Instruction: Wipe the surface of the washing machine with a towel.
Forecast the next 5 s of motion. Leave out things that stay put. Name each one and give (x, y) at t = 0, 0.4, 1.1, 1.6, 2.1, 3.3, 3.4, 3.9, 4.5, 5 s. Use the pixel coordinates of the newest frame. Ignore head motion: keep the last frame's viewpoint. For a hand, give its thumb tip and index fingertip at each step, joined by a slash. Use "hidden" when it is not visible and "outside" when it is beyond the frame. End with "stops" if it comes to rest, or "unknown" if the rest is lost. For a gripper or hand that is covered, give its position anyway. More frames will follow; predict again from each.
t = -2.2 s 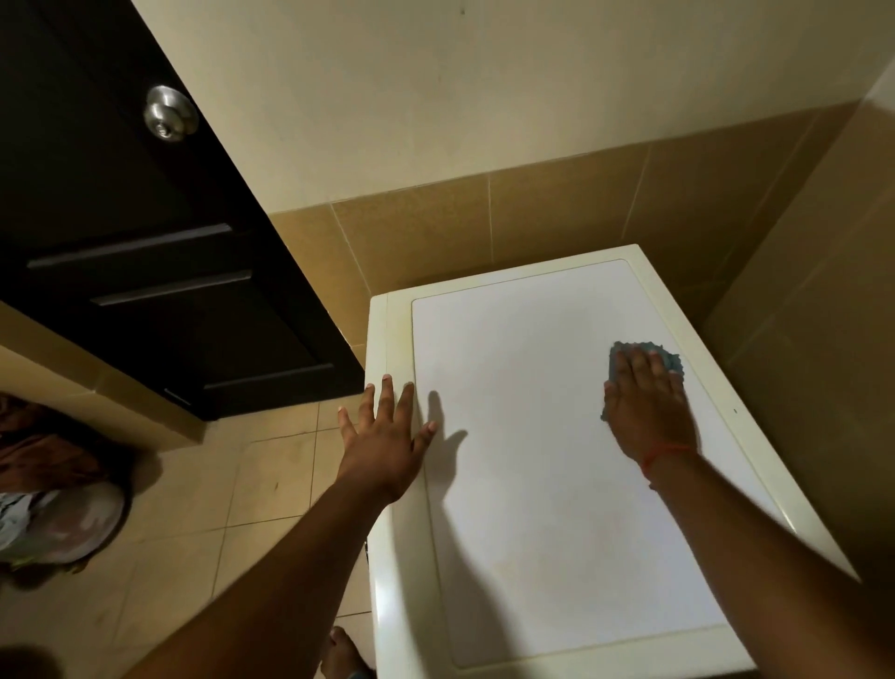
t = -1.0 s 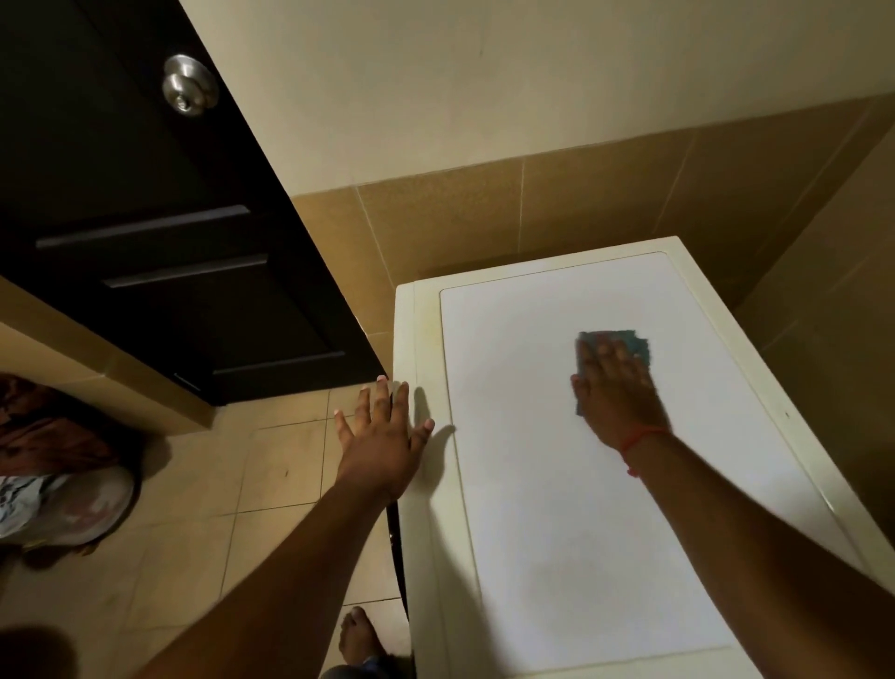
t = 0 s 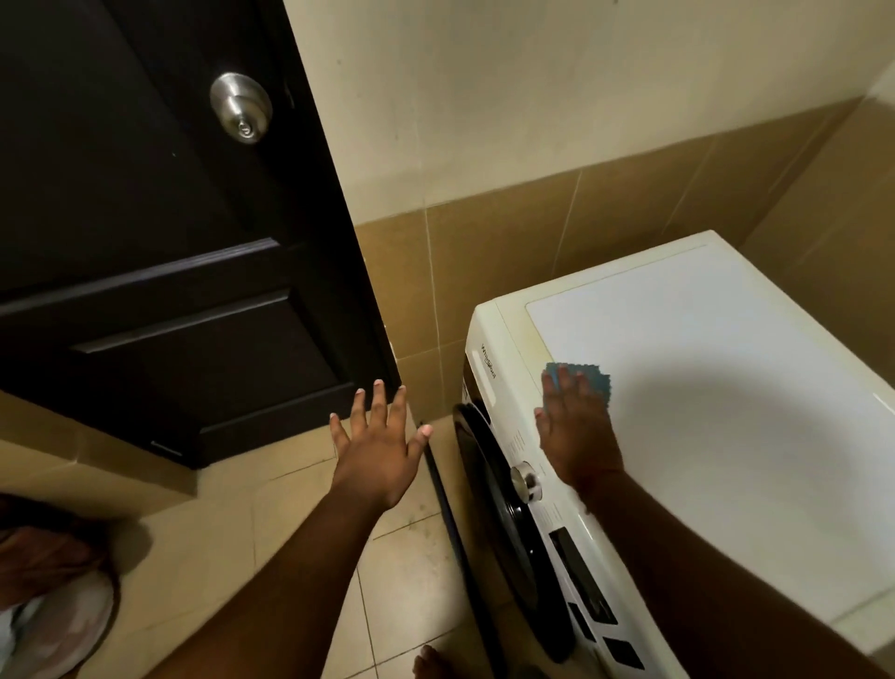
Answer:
small blue towel: (580, 382) (578, 372) (541, 327) (524, 289) (561, 286) (680, 411) (728, 457) (751, 452) (647, 346) (614, 289)
left hand: (425, 423)/(400, 383) (415, 403)/(394, 364) (444, 312)/(427, 280) (446, 295)/(434, 264) (484, 276)/(480, 247) (575, 294)/(586, 276) (588, 301)/(594, 285) (623, 327)/(627, 306) (597, 277)/(602, 260) (588, 257)/(598, 238)
right hand: (547, 412)/(555, 381) (546, 398)/(555, 365) (513, 356)/(517, 325) (497, 313)/(500, 290) (530, 304)/(544, 283) (628, 420)/(661, 396) (673, 449)/(716, 436) (693, 443)/(731, 428) (598, 344)/(630, 330) (571, 286)/(597, 276)

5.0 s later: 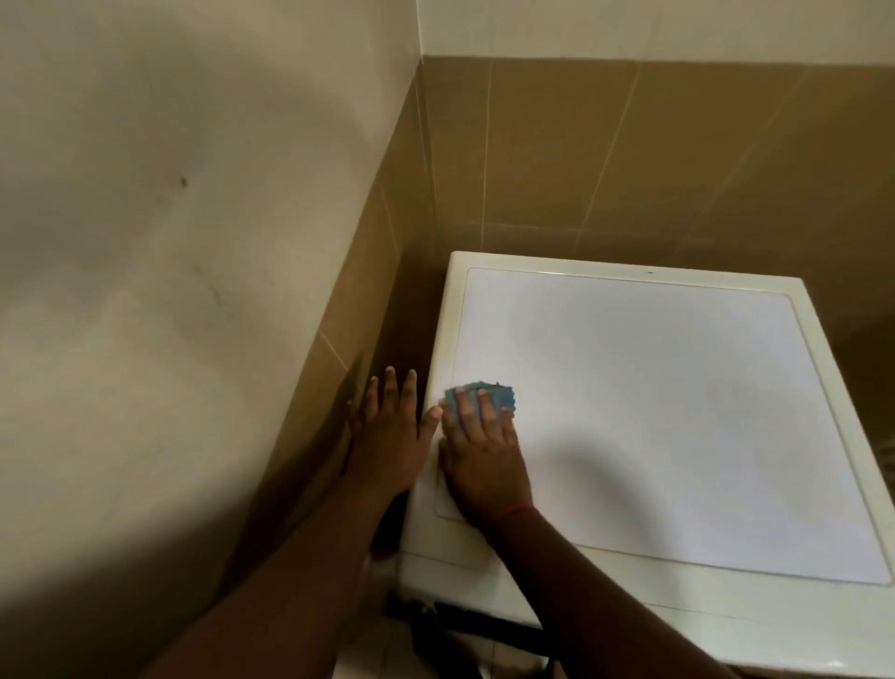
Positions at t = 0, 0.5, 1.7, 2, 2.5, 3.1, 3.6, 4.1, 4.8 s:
small blue towel: (481, 402) (541, 366) (613, 335) (597, 321) (477, 322) (609, 301) (648, 277) (644, 263) (475, 250)
left hand: (432, 405)/(409, 369) (458, 404)/(436, 365) (514, 404)/(479, 365) (485, 391)/(451, 352) (436, 384)/(408, 354) (482, 363)/(455, 329) (503, 345)/(475, 310) (482, 341)/(453, 307) (438, 360)/(414, 326)
right hand: (447, 442)/(450, 402) (508, 395)/(515, 359) (593, 371)/(586, 336) (564, 345)/(567, 316) (461, 353)/(455, 322) (581, 324)/(585, 298) (620, 297)/(629, 277) (612, 279)/(621, 264) (456, 276)/(459, 257)

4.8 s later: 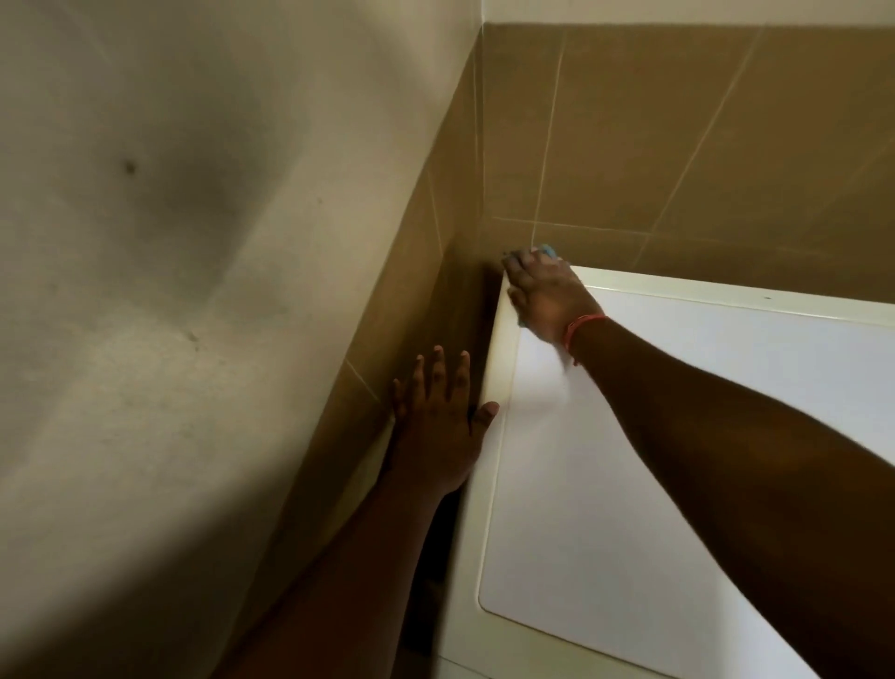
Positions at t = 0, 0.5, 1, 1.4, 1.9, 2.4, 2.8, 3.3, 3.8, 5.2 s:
small blue towel: (538, 258) (533, 284) (695, 318) (783, 388) (682, 499) (547, 509) (435, 625) (414, 659) (430, 667) outside
left hand: (490, 400)/(460, 351) (488, 412)/(457, 362) (524, 415)/(483, 357) (588, 462)/(531, 391) (636, 616)/(547, 500) outside/(416, 623) outside outside outside outside
right hand: (514, 289)/(517, 266) (512, 317)/(509, 284) (674, 351)/(673, 319) (746, 428)/(746, 382) (669, 584)/(647, 514) (512, 567)/(499, 500) outside/(392, 651) outside outside outside

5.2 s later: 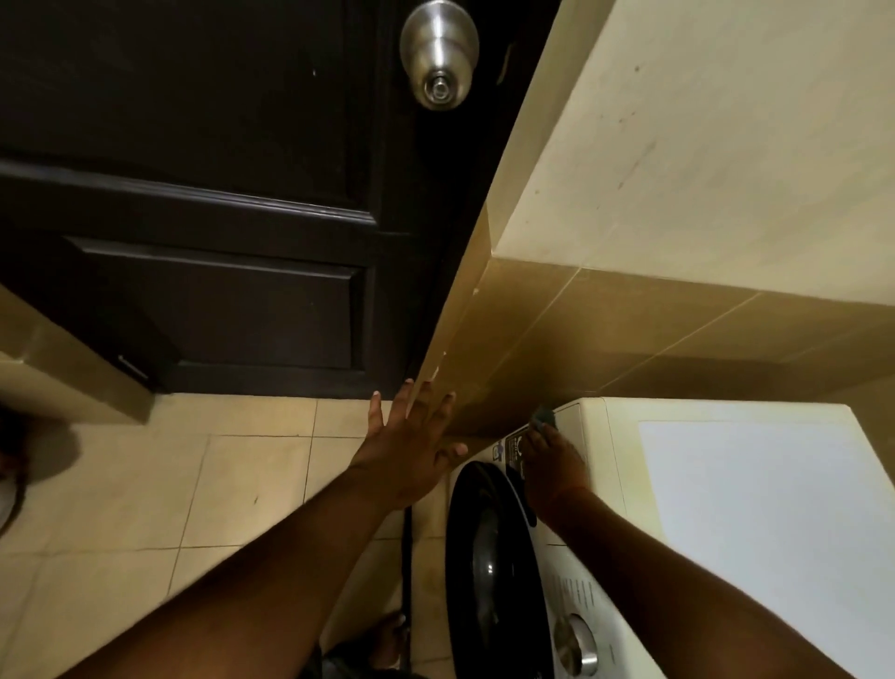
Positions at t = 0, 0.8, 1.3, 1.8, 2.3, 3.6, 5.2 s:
small blue towel: (543, 421) (576, 456) (563, 477) (551, 496) (572, 435) (658, 538) (555, 542)
left hand: (462, 444)/(451, 390) (479, 454)/(469, 397) (473, 465)/(463, 407) (475, 464)/(464, 406) (490, 473)/(479, 415) (652, 483)/(692, 449) (673, 522)/(728, 521)
right hand: (523, 468)/(527, 435) (554, 514)/(547, 470) unknown

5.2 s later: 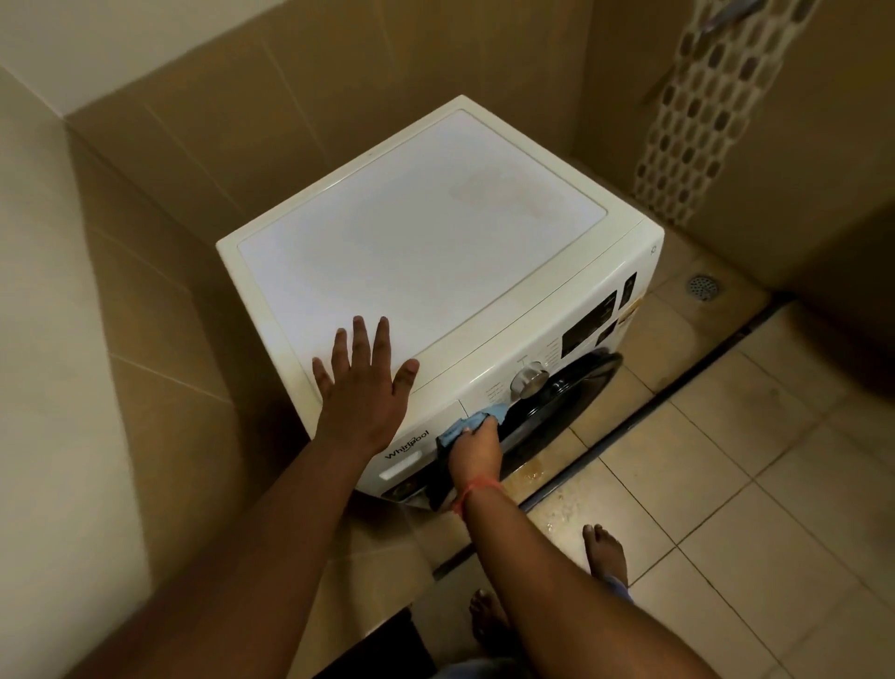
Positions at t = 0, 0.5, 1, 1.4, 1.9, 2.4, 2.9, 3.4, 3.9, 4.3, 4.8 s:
small blue towel: (470, 427) (496, 350) (551, 353) (566, 358) (566, 340) (562, 327) (607, 312) (612, 292) (629, 255) (663, 212) (650, 246)
left hand: (411, 364)/(381, 319) (422, 362)/(392, 320) (462, 338)/(430, 296) (480, 319)/(443, 283) (535, 280)/(490, 253) (532, 286)/(490, 259) (524, 265)/(495, 232) (528, 259)/(504, 222) (572, 235)/(541, 205) (585, 223)/(552, 195) (596, 209)/(560, 185)
right hand: (468, 433)/(474, 427) (493, 367)/(508, 343) (561, 358)/(561, 341) (565, 357)/(572, 347) (567, 340)/(574, 325) (570, 331)/(576, 314) (608, 314)/(606, 308) (612, 290)/(598, 287) (625, 251)/(645, 245) (658, 204)/(676, 182) (661, 229)/(643, 238)

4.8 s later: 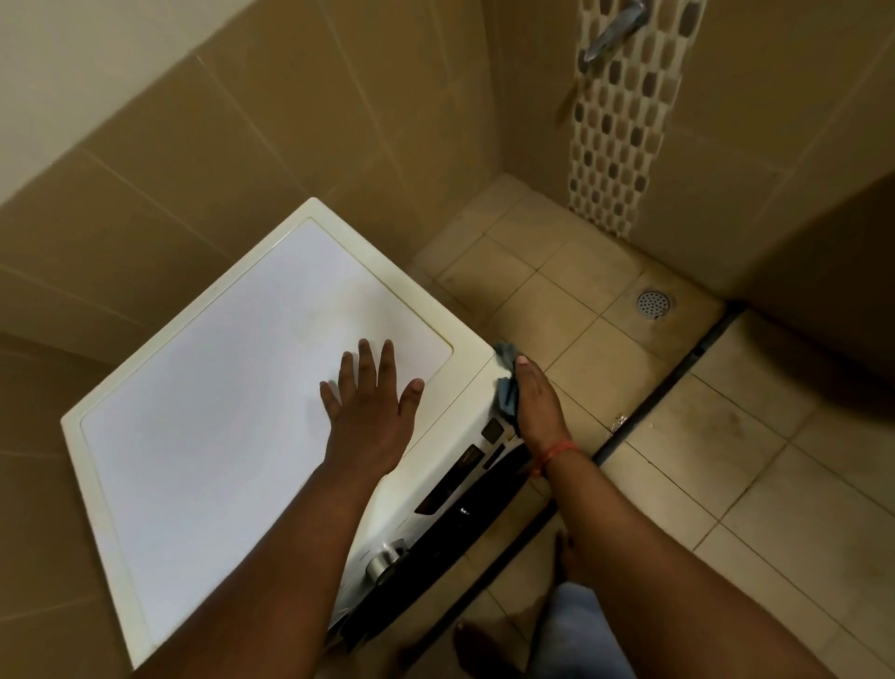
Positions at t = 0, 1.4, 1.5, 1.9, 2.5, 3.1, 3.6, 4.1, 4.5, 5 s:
small blue towel: (506, 384) (420, 468) (387, 509) (402, 584) (383, 562) (402, 585) (344, 595) (405, 515) (417, 465) (496, 389)
left hand: (415, 382)/(385, 341) (302, 488)/(282, 432) (296, 492)/(277, 436) (290, 504)/(275, 445) (289, 501)/(271, 448) (305, 498)/(290, 445) (322, 484)/(304, 434) (331, 487)/(315, 433) (353, 464)/(336, 411) (366, 418)/(343, 377)
right hand: (517, 361)/(497, 375) (386, 492)/(409, 444) (367, 548)/(375, 491) (412, 573)/(402, 557) (377, 609)/(379, 552) (414, 579)/(409, 558) (357, 584)/(354, 563) (397, 515)/(426, 482) (397, 474)/(445, 440) (487, 382)/(514, 372)

